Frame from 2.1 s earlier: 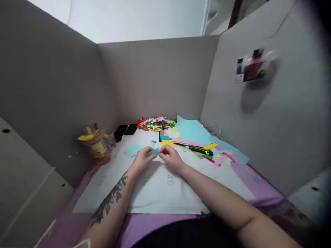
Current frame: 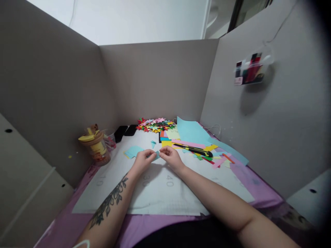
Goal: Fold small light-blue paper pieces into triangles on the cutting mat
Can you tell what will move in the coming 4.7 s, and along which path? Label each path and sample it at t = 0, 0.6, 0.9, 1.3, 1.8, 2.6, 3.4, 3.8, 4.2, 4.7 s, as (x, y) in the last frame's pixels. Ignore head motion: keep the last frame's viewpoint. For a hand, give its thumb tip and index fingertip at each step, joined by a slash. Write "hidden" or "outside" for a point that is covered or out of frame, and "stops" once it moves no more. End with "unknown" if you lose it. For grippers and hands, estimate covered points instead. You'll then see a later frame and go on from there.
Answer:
small light-blue paper piece: (157, 154) (157, 154) (158, 154) (160, 159) (158, 158) (159, 158) (148, 148) (155, 154) (157, 153) (151, 148)
left hand: (156, 154)/(156, 157) (156, 155)/(156, 158) (156, 155)/(156, 158) (157, 159)/(154, 163) (156, 158)/(153, 163) (156, 154)/(157, 156) (143, 145)/(143, 147) (154, 151)/(154, 153) (154, 151)/(154, 150) (144, 146)/(144, 147)
right hand: (159, 153)/(161, 151) (158, 157)/(158, 154) (158, 156)/(159, 153) (161, 152)/(165, 148) (159, 156)/(161, 150) (161, 154)/(163, 150) (163, 152)/(163, 150) (158, 154)/(157, 157) (160, 152)/(159, 155) (163, 148)/(163, 152)

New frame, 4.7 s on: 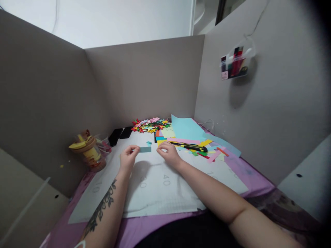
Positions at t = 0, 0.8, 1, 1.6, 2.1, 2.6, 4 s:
small light-blue paper piece: (145, 149) (151, 155) (151, 153) (150, 152) (150, 149) (151, 149) (149, 165)
left hand: (138, 148)/(138, 149) (146, 151)/(146, 156) (147, 151)/(149, 147) (149, 156)/(148, 159) (150, 154)/(149, 153) (151, 155)/(151, 152) (145, 178)/(154, 174)
right hand: (158, 149)/(158, 152) (159, 154)/(154, 151) (161, 152)/(157, 153) (161, 153)/(156, 148) (154, 155)/(154, 156) (155, 153)/(157, 154) (155, 164)/(154, 165)

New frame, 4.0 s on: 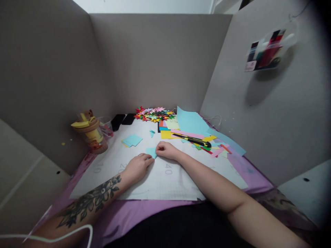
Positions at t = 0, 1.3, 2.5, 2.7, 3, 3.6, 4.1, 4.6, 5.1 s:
left hand: (147, 164)/(156, 161) (151, 163)/(156, 162) (145, 160)/(153, 158) (147, 157)/(151, 157) (145, 159)/(147, 160) (144, 157)/(146, 159) (146, 154)/(145, 157) (146, 154)/(145, 156) (141, 155)/(143, 153)
right hand: (157, 153)/(156, 154) (157, 153)/(155, 152) (160, 151)/(156, 150) (158, 151)/(155, 150) (158, 155)/(150, 156) (156, 160)/(149, 161) (157, 160)/(150, 162) (157, 160)/(150, 163) (151, 161)/(143, 160)

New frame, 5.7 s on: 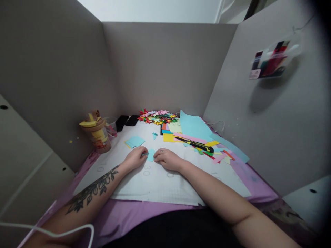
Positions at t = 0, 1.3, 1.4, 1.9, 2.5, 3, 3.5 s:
small light-blue paper piece: (151, 155) (155, 149) (156, 148) (153, 152) stops
left hand: (146, 156)/(147, 154) (148, 150)/(148, 151) (149, 155)/(153, 153) (145, 162)/(154, 161) (146, 162)/(152, 162) (144, 161)/(152, 164) (147, 164)/(154, 165)
right hand: (159, 160)/(154, 163) (155, 154)/(155, 143) (156, 152)/(156, 144) (156, 153)/(151, 147) (163, 157)/(156, 161) (156, 158)/(154, 158) (157, 155)/(158, 157)

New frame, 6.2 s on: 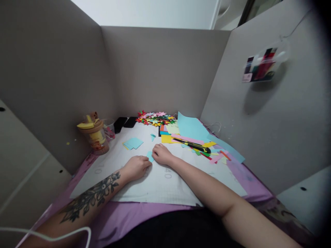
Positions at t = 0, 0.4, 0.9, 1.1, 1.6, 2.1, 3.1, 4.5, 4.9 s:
right hand: (153, 154)/(153, 155) (155, 153)/(155, 152) (160, 156)/(154, 157) (157, 159)/(152, 161) (157, 158)/(151, 160) (158, 158)/(151, 160) (153, 162)/(146, 163) (153, 165)/(148, 168) (154, 164)/(146, 166)

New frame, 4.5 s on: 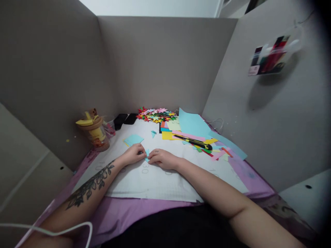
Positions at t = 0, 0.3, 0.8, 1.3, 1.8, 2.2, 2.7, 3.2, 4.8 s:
right hand: (153, 162)/(148, 165) (154, 161)/(146, 163) (155, 161)/(147, 164) (153, 161)/(147, 163) (154, 160)/(148, 162) (155, 162)/(148, 165) (154, 162)/(146, 163) (152, 163)/(147, 164) (147, 154)/(144, 154)

